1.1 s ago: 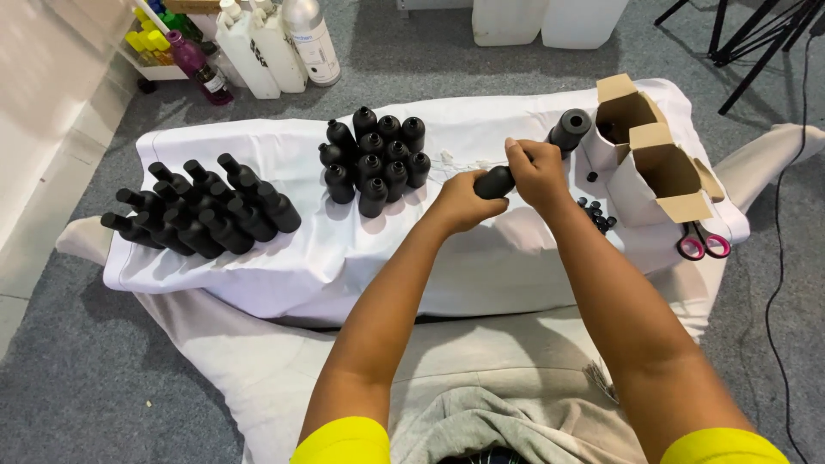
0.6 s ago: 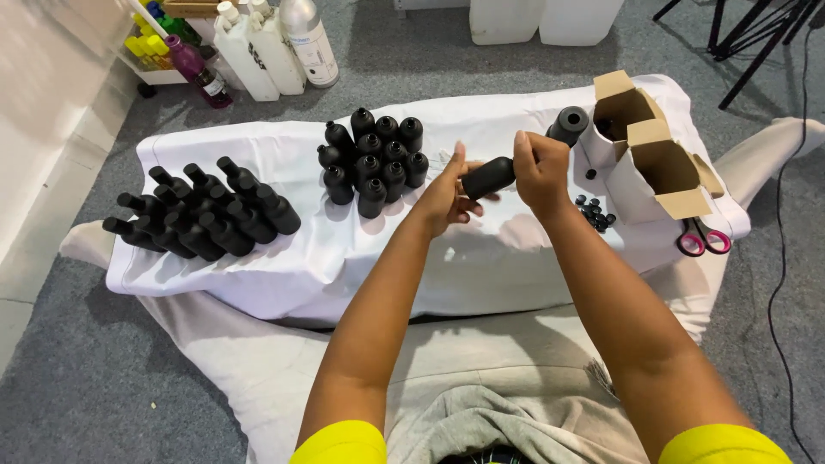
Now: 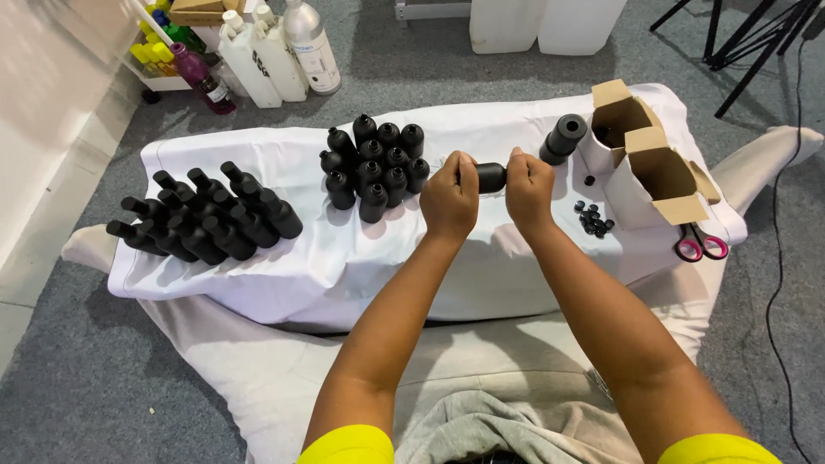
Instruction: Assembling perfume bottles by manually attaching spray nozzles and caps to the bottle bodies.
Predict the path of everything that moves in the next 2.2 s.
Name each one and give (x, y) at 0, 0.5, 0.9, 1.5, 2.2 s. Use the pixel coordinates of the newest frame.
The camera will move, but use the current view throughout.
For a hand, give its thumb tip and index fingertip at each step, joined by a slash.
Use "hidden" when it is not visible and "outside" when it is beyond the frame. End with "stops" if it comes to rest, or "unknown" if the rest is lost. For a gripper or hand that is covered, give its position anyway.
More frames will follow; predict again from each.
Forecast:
left hand: (464, 160)/(474, 175) (477, 166)/(479, 182) (462, 159)/(472, 177) (502, 194)/(498, 175) (510, 195)/(495, 164)
right hand: (518, 150)/(514, 187) (504, 159)/(520, 196) (515, 153)/(512, 186) (513, 152)/(528, 193) (520, 143)/(520, 177)

